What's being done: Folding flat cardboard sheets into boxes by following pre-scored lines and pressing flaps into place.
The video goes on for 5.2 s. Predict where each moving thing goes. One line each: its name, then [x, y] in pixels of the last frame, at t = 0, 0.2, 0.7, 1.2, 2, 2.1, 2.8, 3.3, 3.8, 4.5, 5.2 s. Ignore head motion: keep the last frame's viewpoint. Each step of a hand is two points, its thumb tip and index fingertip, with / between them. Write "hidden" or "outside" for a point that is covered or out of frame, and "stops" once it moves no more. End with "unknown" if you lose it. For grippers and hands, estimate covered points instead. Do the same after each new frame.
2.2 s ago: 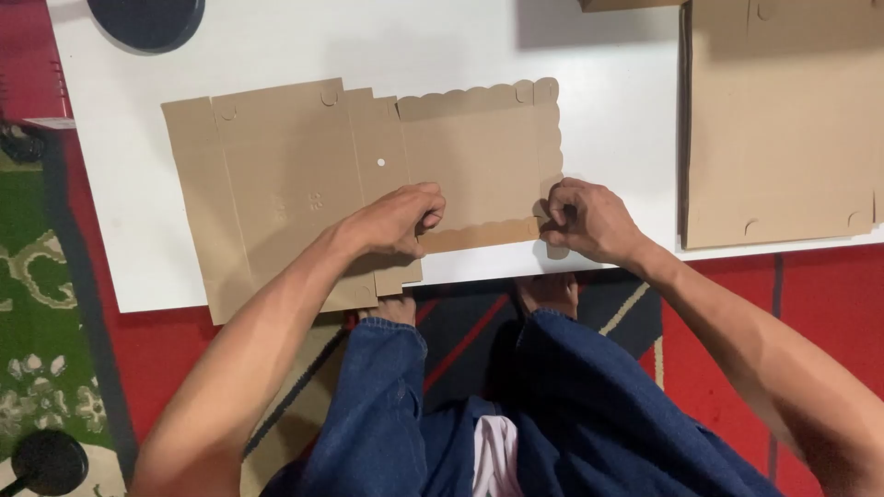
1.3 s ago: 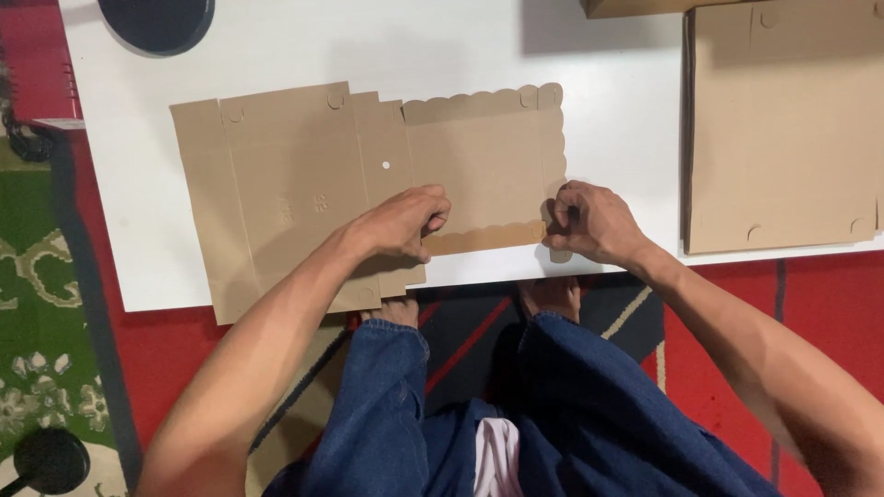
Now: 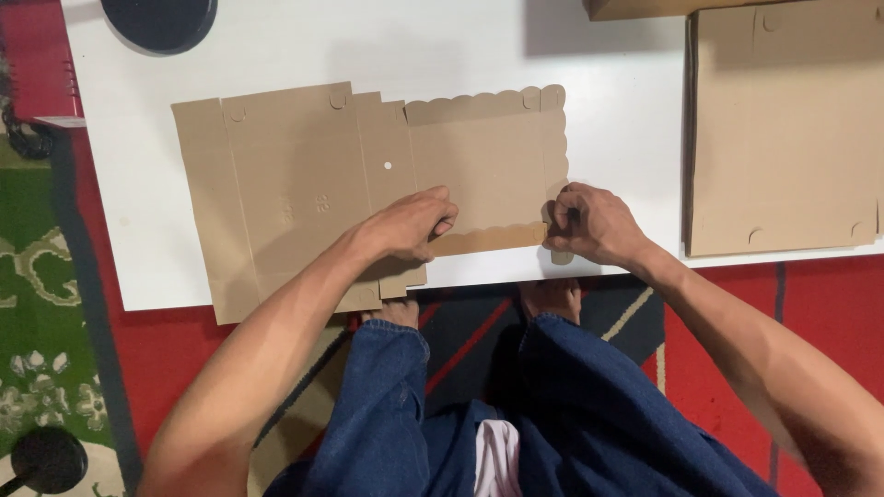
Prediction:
left hand: [421, 256]/[435, 234] [431, 252]/[436, 232] [469, 247]/[445, 234] [487, 244]/[451, 231] [445, 249]/[427, 233] [439, 250]/[423, 232] [426, 254]/[419, 229] [437, 253]/[424, 227] [449, 254]/[424, 221] [442, 253]/[420, 224] [514, 243]/[474, 213]
right hand: [556, 244]/[564, 233] [550, 243]/[564, 232] [519, 244]/[548, 233] [498, 243]/[536, 237] [537, 243]/[563, 237] [544, 242]/[570, 235] [545, 247]/[572, 239] [506, 246]/[535, 233] [475, 252]/[504, 233] [511, 246]/[539, 237] [519, 244]/[547, 234]

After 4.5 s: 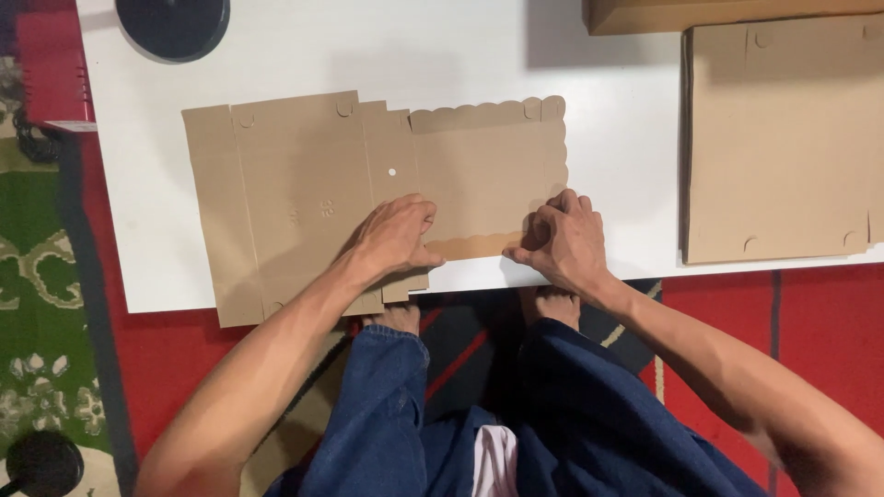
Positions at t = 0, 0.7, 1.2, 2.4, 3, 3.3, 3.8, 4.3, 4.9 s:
flat brown cardboard box blank with scalloped edge: [380, 203] [379, 201] [380, 199] [383, 200] [380, 164] stops
left hand: [442, 260]/[421, 232] [513, 250]/[474, 222] [485, 247]/[445, 229] [430, 262]/[422, 242] [433, 222]/[434, 203] [442, 221]/[436, 214] [441, 227]/[429, 227] [444, 239]/[428, 230] [445, 245]/[428, 232]
right hand: [509, 253]/[536, 245] [517, 252]/[544, 242] [534, 249]/[556, 241] [553, 247]/[555, 217] [540, 211]/[540, 193] [545, 210]/[545, 198] [554, 217]/[548, 214] [550, 221]/[547, 219] [548, 229]/[545, 223]

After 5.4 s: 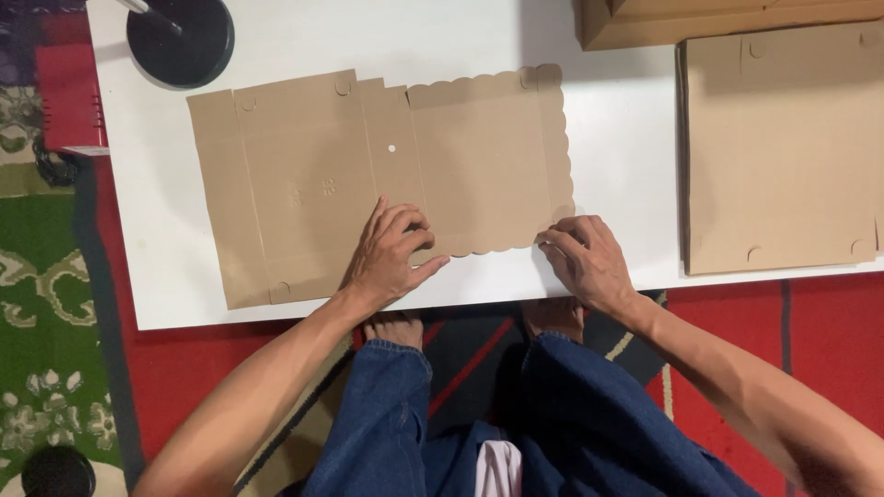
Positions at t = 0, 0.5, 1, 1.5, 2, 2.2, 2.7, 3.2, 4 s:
flat brown cardboard box blank with scalloped edge: [381, 179] [380, 180] [377, 180] [347, 206] [324, 208] stops
left hand: [447, 259]/[428, 248] [484, 249]/[476, 234] [520, 271]/[533, 221] [488, 298]/[503, 248] [485, 290]/[469, 260] [491, 287]/[476, 258] [498, 279]/[492, 265] [497, 268]/[491, 261] [496, 258]/[496, 244]
right hand: [545, 244]/[542, 237] [545, 245]/[542, 239] [547, 252]/[541, 246] [524, 284]/[523, 257] [496, 281]/[495, 257] [498, 282]/[497, 260] [499, 280]/[501, 266] [502, 271]/[501, 261] [504, 262]/[501, 245]

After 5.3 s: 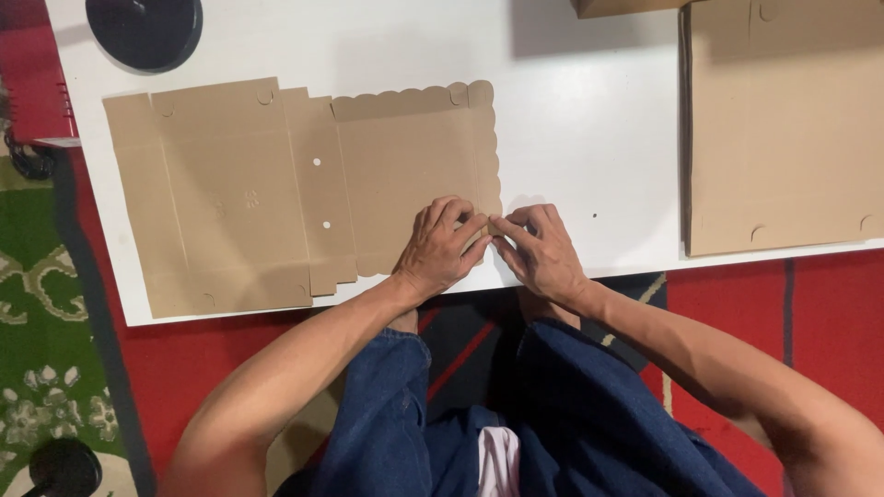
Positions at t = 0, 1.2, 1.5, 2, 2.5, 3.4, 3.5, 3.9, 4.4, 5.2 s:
right hand: [496, 241]/[492, 221] [493, 234]/[492, 224] [490, 235]/[495, 225] [493, 233]/[492, 223] [496, 233]/[493, 218] [492, 234]/[494, 216] [494, 235]/[495, 217] [490, 237]/[492, 216] [492, 240]/[495, 220] [475, 237]/[499, 220]

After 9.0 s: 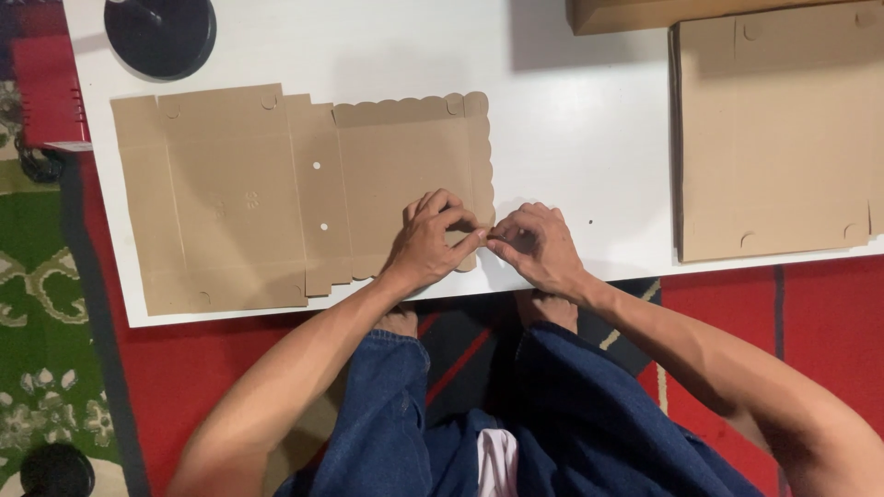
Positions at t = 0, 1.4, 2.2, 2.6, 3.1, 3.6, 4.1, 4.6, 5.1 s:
flat brown cardboard box blank with scalloped edge: [305, 197] [305, 200] [305, 199] [305, 200] [305, 200] [305, 199] [301, 197] [336, 212] [387, 215]
left hand: [482, 234]/[474, 232] [483, 251]/[468, 243] [480, 268]/[469, 243] [479, 271]/[469, 242] [481, 272]/[468, 242] [480, 269]/[470, 241] [484, 270]/[474, 220] [499, 307]/[492, 234] [518, 350]/[536, 272]
right hand: [488, 244]/[493, 235] [495, 253]/[495, 252] [496, 267]/[498, 260] [497, 266]/[498, 260] [496, 266]/[496, 259] [494, 261]/[495, 256] [481, 230]/[472, 202] [502, 278]/[499, 242] [538, 298]/[546, 252]

